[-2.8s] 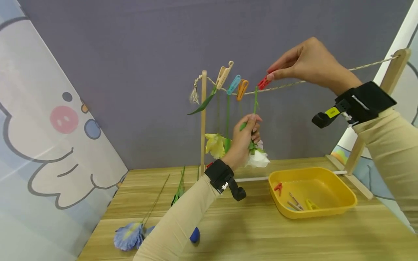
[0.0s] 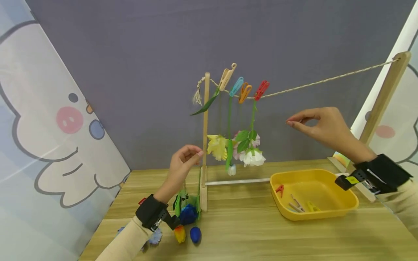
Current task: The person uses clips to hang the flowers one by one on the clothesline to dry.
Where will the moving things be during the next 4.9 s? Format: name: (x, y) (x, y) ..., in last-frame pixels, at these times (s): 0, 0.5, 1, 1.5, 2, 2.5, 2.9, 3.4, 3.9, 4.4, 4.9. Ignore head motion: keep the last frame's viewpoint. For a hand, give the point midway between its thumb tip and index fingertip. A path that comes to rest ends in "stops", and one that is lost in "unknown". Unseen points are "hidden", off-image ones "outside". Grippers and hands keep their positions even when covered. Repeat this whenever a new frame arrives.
light blue iris flower: (152, 236) (152, 236) (152, 236) (152, 236) (152, 236) (140, 235) (118, 223) (116, 224) (135, 229) (145, 228) (164, 224)
pale pink clothespin with hook: (297, 203) (297, 203) (297, 203) (297, 203) (294, 197) hidden hidden hidden (291, 184) (293, 181) (292, 172)
left hand: (201, 155) (173, 176) (158, 187) (156, 196) (155, 201) (154, 201) (156, 202) (158, 200) (161, 187) (168, 184) (183, 180)
right hand: (293, 124) (294, 165) (294, 186) (294, 202) (291, 205) (291, 200) (291, 202) (292, 201) (292, 191) (293, 187) (294, 179)

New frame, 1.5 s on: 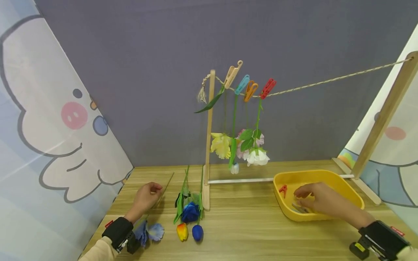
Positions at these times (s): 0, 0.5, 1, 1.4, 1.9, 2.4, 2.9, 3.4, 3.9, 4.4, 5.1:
light blue iris flower: (148, 232) (148, 232) (141, 233) (119, 220) (117, 222) (135, 228) (146, 226) (165, 223) (180, 222) (200, 217) (232, 207)
pale pink clothespin with hook: (301, 205) (299, 200) hidden hidden hidden (297, 186) (299, 183) (298, 174) (298, 163) (299, 150) (298, 133)
left hand: (158, 195) (157, 200) (156, 200) (158, 201) (160, 199) (163, 185) (170, 183) (186, 179) (204, 176) (223, 170) (250, 160)
right hand: (299, 204) (296, 208) (296, 203) (296, 204) (297, 204) (298, 194) (299, 189) (300, 181) (300, 165) (301, 151) (300, 131)

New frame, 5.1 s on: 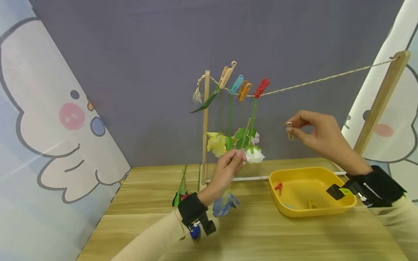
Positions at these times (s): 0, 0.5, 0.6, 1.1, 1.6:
light blue iris flower: (225, 203) (254, 193) (260, 190) (264, 180) (267, 176)
pale pink clothespin with hook: (289, 130) (285, 107) (285, 101) (284, 83) (278, 81)
left hand: (244, 158) (268, 146) (273, 143) (277, 132) (276, 126)
right hand: (293, 129) (289, 102) (289, 94) (291, 74) (285, 72)

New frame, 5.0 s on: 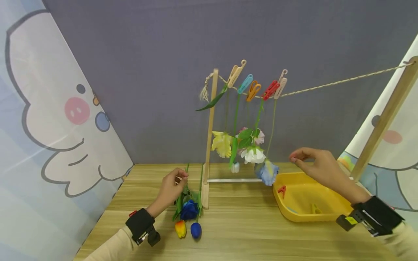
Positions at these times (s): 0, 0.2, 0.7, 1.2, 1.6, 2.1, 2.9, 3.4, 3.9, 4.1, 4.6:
dark blue rose with leaves: (189, 209) (189, 209) (189, 209) (189, 209) (188, 214) (188, 215) (185, 218) (169, 217) stops
red clothespin: (281, 191) (281, 191) (281, 191) (283, 191) (286, 193) (286, 195) (287, 195) (286, 194) (288, 191) (288, 189) (289, 177)
yellow-orange tulip: (180, 228) (180, 228) (180, 228) (181, 231) (175, 237) (175, 239) (163, 241) (160, 235) (156, 233) stops
left hand: (185, 180) (181, 183) (178, 186) (178, 188) (177, 191) (177, 192) (179, 192) (174, 186) (174, 183) (175, 180) (180, 178)
right hand: (295, 163) (292, 173) (286, 193) (285, 199) (285, 200) (281, 203) (283, 203) (283, 202) (286, 199) (287, 196) (289, 185)

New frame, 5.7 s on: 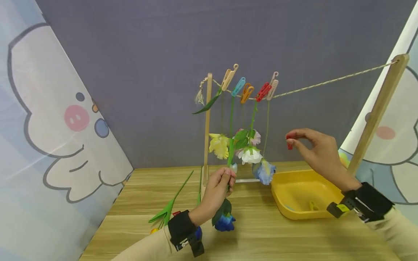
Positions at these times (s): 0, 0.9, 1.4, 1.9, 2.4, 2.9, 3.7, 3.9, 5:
dark blue rose with leaves: (224, 221) (275, 194) (286, 176) (287, 166) (289, 165) (290, 166) (279, 152) stops
red clothespin: (289, 142) (296, 95) (293, 85) (286, 86) (282, 90) (281, 92) (285, 90) stops
left hand: (233, 177) (281, 149) (290, 129) (289, 120) (289, 119) (288, 119) (266, 147) (245, 161) (176, 190)
right hand: (292, 140) (305, 84) (300, 71) (291, 73) (288, 77) (288, 79) (302, 88) (306, 104) (291, 193)

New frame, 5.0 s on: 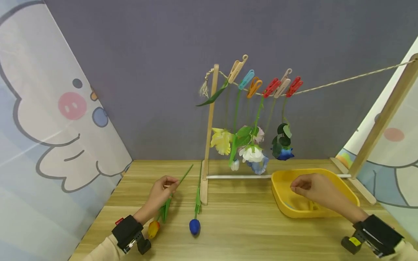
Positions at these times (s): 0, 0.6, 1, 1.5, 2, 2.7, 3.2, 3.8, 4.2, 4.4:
yellow-orange tulip: (153, 229) (154, 230) (140, 224) (138, 218) (143, 220) (115, 218) (131, 221) (155, 231) (179, 228) (192, 223)
light blue clothespin: (289, 206) (288, 203) (287, 201) (287, 198) (287, 198) (289, 198) (295, 196) (300, 183) (301, 170) (301, 165)
left hand: (175, 186) (169, 194) (164, 198) (159, 198) (166, 197) (169, 195) (170, 189) (193, 191) (216, 187) (226, 184)
right hand: (295, 194) (291, 211) (289, 208) (286, 205) (286, 205) (288, 204) (292, 195) (296, 180) (300, 166) (301, 159)

